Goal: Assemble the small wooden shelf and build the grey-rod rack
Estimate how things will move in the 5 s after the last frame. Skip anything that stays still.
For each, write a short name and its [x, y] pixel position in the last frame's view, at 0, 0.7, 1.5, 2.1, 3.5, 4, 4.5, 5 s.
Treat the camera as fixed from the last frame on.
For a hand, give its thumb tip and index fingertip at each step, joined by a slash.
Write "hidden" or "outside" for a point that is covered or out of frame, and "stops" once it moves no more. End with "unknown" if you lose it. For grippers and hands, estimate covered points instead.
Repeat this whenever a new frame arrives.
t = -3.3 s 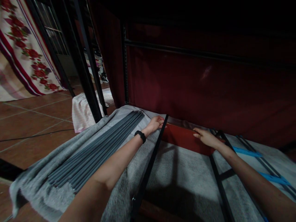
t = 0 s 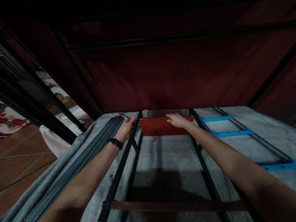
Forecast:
small metal screw: hidden hidden hidden hidden [109, 185] [118, 169] [132, 145] [219, 127]
left hand: [137, 117]/[135, 120] [137, 118]/[135, 120] [139, 118]/[136, 121] [137, 119]/[136, 120] [99, 183]/[100, 181] [114, 185]/[109, 185] [132, 151]/[130, 137] [220, 135]/[220, 125]
right hand: [168, 121]/[165, 119] [168, 121]/[165, 119] [168, 120]/[165, 118] [168, 120]/[165, 119] [253, 180]/[249, 174] unknown

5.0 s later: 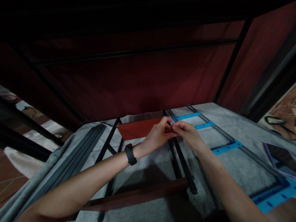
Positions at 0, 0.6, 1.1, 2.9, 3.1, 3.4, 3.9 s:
small metal screw: [171, 125] [170, 119] [169, 117] [167, 117] [167, 117] hidden hidden
left hand: [172, 131]/[172, 124] [163, 119]/[165, 117] [163, 119]/[165, 117] [162, 119]/[164, 118] [162, 119]/[164, 118] [162, 119]/[164, 114] [163, 119]/[166, 114]
right hand: [173, 126]/[173, 127] [169, 117]/[170, 118] [170, 117]/[170, 117] [167, 117]/[168, 118] [165, 115]/[168, 118] [166, 113]/[166, 119] [166, 113]/[168, 121]

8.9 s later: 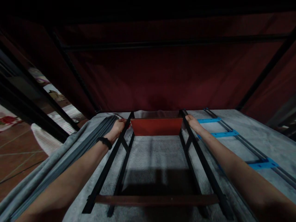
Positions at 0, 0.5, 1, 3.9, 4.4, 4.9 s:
small wooden shelf with black frame: [156, 163] [156, 163] [156, 163] [156, 163] [158, 161] [158, 149]
left hand: [130, 121]/[129, 123] [129, 119]/[127, 122] [130, 117]/[127, 121] [112, 139]/[113, 142] [133, 117]/[134, 118] [118, 89]/[116, 92]
right hand: [185, 116]/[186, 120] [184, 116]/[184, 119] [184, 115]/[185, 119] [192, 133]/[193, 138] unknown

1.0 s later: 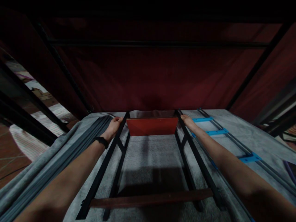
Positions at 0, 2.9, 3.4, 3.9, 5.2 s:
small wooden shelf with black frame: [152, 163] [152, 163] [155, 161] [155, 149] [154, 165]
left hand: [125, 117]/[123, 121] [108, 139]/[108, 143] [129, 117]/[129, 118] [114, 89]/[112, 91] [11, 177]/[46, 145]
right hand: [179, 115]/[180, 119] [188, 132]/[188, 137] unknown

